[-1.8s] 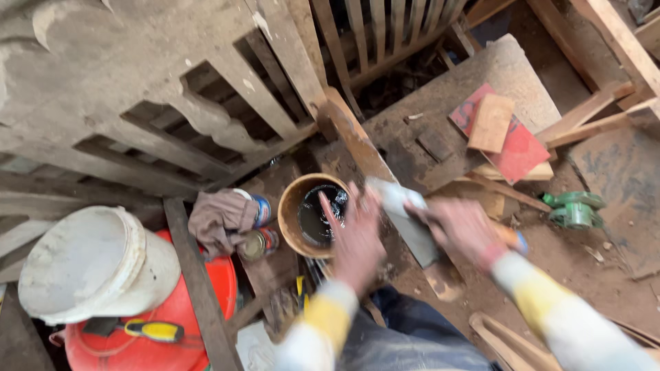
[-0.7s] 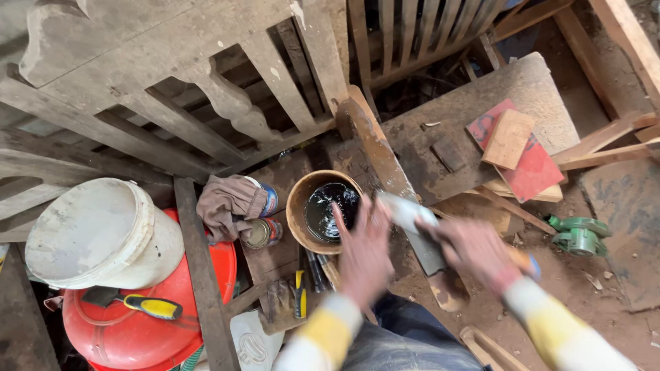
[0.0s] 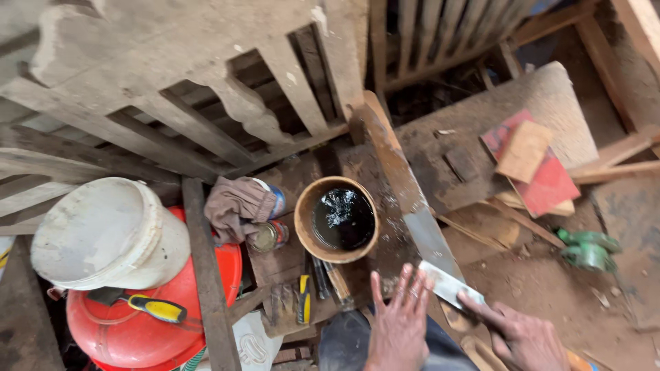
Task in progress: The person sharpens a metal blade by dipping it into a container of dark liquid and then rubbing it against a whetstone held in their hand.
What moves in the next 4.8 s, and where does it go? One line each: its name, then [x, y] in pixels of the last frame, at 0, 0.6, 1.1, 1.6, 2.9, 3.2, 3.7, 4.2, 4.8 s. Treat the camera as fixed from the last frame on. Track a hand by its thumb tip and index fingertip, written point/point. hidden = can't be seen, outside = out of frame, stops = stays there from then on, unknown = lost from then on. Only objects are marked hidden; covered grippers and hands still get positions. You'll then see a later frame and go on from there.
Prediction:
wide chisel with wooden handle: [485, 309] [448, 246] [376, 277] [328, 274] [382, 269] [385, 273] [392, 271] [402, 276] [402, 275]
left hand: [412, 321]/[424, 270] [390, 212]/[385, 188] [313, 223]/[319, 210] [243, 218]/[247, 203] [318, 187]/[329, 176] [320, 191]/[328, 181] [321, 194]/[326, 176] [326, 209]/[334, 193] [327, 207]/[328, 190]
right hand: [495, 332]/[459, 291] [461, 232]/[455, 253] [392, 260]/[368, 258] [339, 256]/[315, 252] [396, 261]/[377, 259] [397, 265]/[376, 263] [403, 260]/[385, 255] [411, 265]/[390, 253] [410, 267]/[388, 251]

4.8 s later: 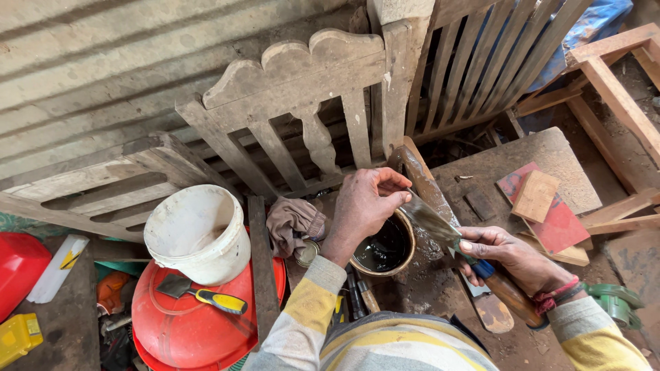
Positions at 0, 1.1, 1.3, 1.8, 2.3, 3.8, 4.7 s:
wide chisel with wooden handle: [460, 247] [467, 201] [468, 200] [475, 202] [477, 209] [460, 243] [495, 305]
left hand: [409, 196]/[407, 186] [406, 160]/[411, 165] [403, 162]/[410, 166] [403, 162]/[413, 170] [403, 179]/[411, 182] [417, 185]/[421, 191] [376, 230]/[373, 229]
right hand: [464, 245]/[442, 239] [463, 218]/[461, 176] [466, 216]/[460, 175] [476, 219]/[466, 178] [481, 225]/[468, 186] [474, 245]/[453, 253] [502, 325]/[500, 292]

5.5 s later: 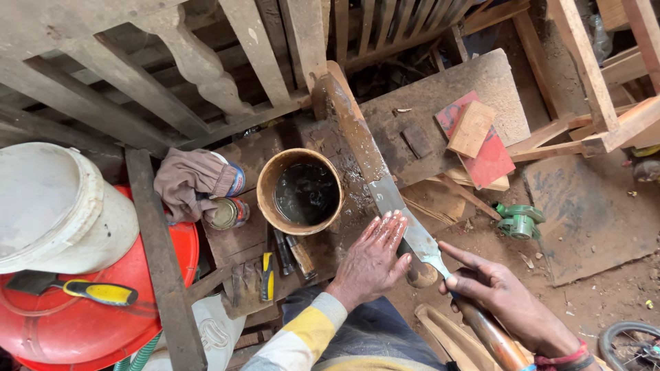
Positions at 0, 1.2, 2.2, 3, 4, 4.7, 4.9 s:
wide chisel with wooden handle: [441, 269] [455, 282] [444, 258] [459, 286] [485, 265] [475, 274] [472, 272]
grey rectangular whetstone: [392, 206] [392, 206] [392, 206] [392, 206] [415, 249] [411, 225] [407, 222]
left hand: [408, 256]/[401, 218] [417, 270]/[438, 265] [426, 247]/[427, 228] [444, 272]/[440, 246] [431, 278]/[407, 220] [423, 252]/[402, 195] [413, 241]/[397, 194]
right hand: [450, 280]/[440, 243] [467, 286]/[453, 263] [457, 264]/[445, 232] [470, 300]/[449, 268] [502, 279]/[488, 249] [493, 287]/[475, 255] [488, 284]/[473, 254]

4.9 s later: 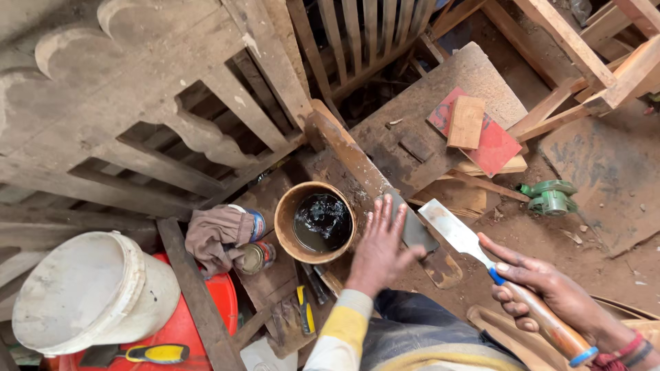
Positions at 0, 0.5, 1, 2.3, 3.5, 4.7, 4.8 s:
wide chisel with wooden handle: [486, 261] [460, 268] [452, 260] [459, 296] [427, 256] [416, 254] [449, 288]
grey rectangular whetstone: [409, 225] [382, 214] stops
left hand: [421, 242]/[396, 201] [444, 265]/[423, 225] [425, 262]/[431, 241] [439, 286]/[415, 244] [410, 254]/[392, 219] [402, 251]/[384, 216] [427, 280]/[416, 255]
right hand: [502, 270]/[484, 242] [474, 268]/[459, 249] [472, 255]/[449, 252] [474, 301]/[460, 274] [447, 266]/[432, 244] [438, 272]/[422, 248] [466, 299]/[453, 269]

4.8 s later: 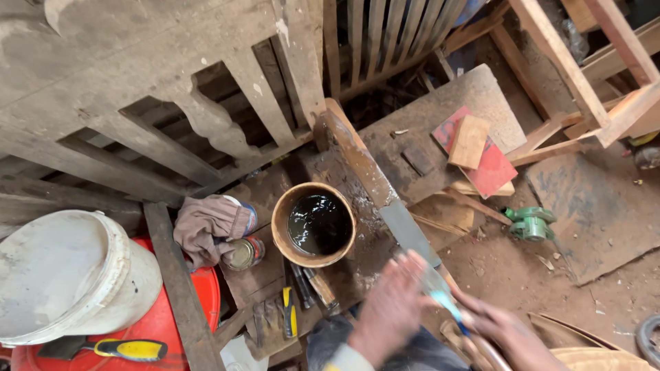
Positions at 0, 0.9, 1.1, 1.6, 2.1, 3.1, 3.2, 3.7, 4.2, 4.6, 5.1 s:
wide chisel with wooden handle: [452, 308] [426, 270] [467, 316] [475, 326] [477, 326] [484, 321] [481, 308] [481, 305] [484, 307] [479, 308] [477, 307]
left hand: [434, 299]/[424, 271] [416, 266]/[403, 230] [449, 304]/[430, 262] [454, 312]/[435, 270] [456, 312]/[434, 267] [463, 311]/[452, 278] [452, 298]/[446, 272] [459, 301]/[452, 268] [466, 297]/[443, 252] [461, 303]/[443, 262] [448, 298]/[449, 277]
right hand: [467, 320]/[454, 288] [444, 280]/[428, 255] [473, 307]/[457, 288] [486, 333]/[472, 307] [483, 311]/[471, 288] [492, 319]/[478, 294] [495, 308]/[480, 289] [493, 291]/[483, 273] [498, 301]/[486, 281] [503, 314]/[488, 295] [485, 294]/[474, 272]

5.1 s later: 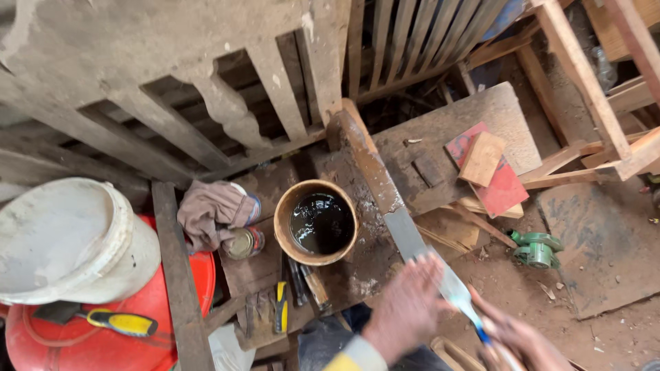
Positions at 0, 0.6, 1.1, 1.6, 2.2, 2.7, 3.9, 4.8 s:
wide chisel with wooden handle: [473, 317] [477, 328] [481, 334] [487, 336] [472, 325] [459, 327] [457, 298] [470, 272]
left hand: [445, 304]/[449, 284] [463, 318]/[446, 272] [462, 318]/[447, 272] [467, 319]/[453, 275] [449, 308]/[432, 264] [441, 315]/[428, 280] [379, 202]/[395, 217] [429, 257]/[424, 237]
right hand: [483, 306]/[474, 283] [482, 308]/[474, 285] [488, 316]/[478, 292] [495, 320]/[485, 296] [479, 327]/[469, 300] [465, 307]/[454, 284] [483, 332]/[460, 297] [475, 295]/[470, 263]

